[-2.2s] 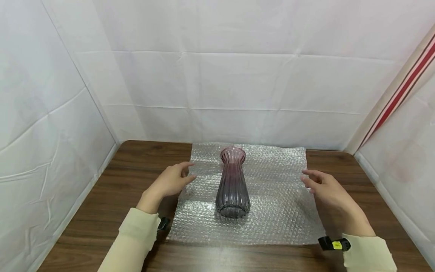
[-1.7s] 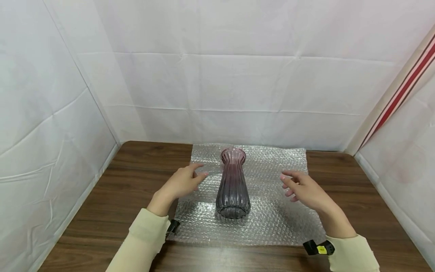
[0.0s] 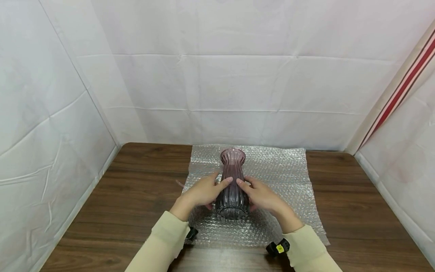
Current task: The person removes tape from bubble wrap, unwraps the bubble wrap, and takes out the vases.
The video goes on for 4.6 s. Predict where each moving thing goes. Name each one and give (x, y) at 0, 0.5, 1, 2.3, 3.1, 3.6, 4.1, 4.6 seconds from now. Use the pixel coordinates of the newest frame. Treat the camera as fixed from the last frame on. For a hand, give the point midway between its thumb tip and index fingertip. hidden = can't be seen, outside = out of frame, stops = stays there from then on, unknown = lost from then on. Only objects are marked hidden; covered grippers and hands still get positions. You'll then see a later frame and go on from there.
purple ribbed glass vase: (232, 187) (233, 186) (232, 185) (227, 173) (218, 170) (210, 167) (201, 163) (193, 160)
left hand: (227, 172) (231, 172) (232, 173) (224, 168) (217, 164) (212, 163) (204, 161) (199, 161)
right hand: (241, 176) (240, 176) (240, 175) (235, 169) (227, 168) (218, 169) (210, 167) (202, 166)

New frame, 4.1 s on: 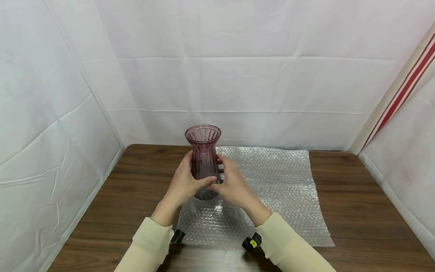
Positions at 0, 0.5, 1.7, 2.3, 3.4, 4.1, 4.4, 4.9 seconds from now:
purple ribbed glass vase: (205, 164) (196, 161) (184, 157) (178, 155) (168, 153) (163, 152) stops
left hand: (208, 161) (203, 161) (190, 156) (184, 154) (175, 151) (170, 150) stops
right hand: (213, 168) (206, 166) (196, 160) (190, 158) (186, 159) (182, 161) stops

